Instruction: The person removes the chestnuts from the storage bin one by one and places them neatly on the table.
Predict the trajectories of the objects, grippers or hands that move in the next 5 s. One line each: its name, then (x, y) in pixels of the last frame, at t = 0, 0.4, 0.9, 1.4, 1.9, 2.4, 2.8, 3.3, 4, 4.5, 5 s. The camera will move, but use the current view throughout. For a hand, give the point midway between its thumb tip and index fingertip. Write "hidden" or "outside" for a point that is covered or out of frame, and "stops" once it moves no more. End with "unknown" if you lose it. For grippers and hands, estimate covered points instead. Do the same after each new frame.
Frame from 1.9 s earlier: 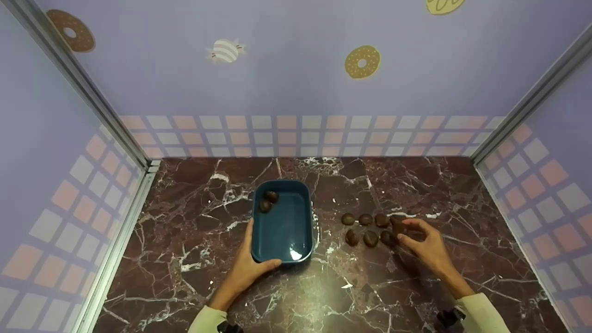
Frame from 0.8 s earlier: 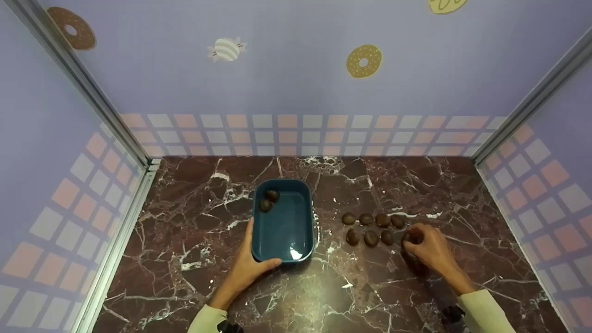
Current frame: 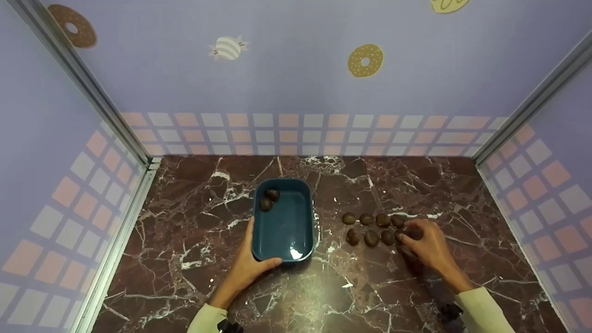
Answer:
right hand: (398, 226) (382, 221) (357, 213) (333, 209) (313, 206) (295, 206) (285, 202) (277, 198) (271, 191) (269, 192) (270, 195)

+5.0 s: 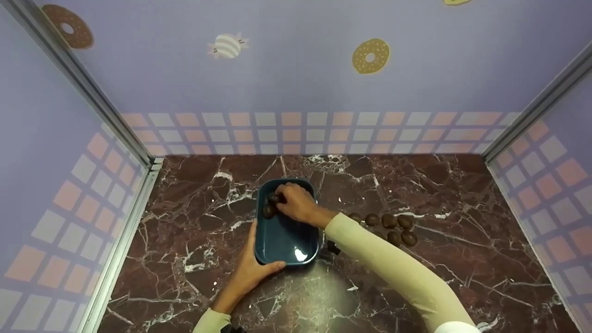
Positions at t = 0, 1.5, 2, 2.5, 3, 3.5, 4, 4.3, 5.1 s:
brown chestnut: (274, 198) (346, 201) (358, 205) stops
right hand: (273, 196) (346, 197) (359, 199) (361, 201) (364, 200) (363, 197) (364, 191) (357, 191) (316, 201)

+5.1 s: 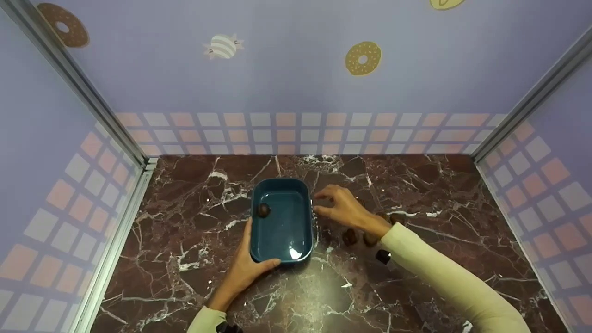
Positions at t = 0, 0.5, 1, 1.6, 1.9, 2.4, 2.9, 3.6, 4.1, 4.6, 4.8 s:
brown chestnut: (263, 210) (263, 210) (263, 210) (265, 208) (263, 205) (262, 205) (265, 206) (279, 205) (300, 221) (314, 233) (320, 236)
right hand: (310, 200) (287, 202) (273, 203) (261, 210) (256, 209) (259, 208) (260, 209) (274, 205) (297, 220) (311, 232) (318, 233)

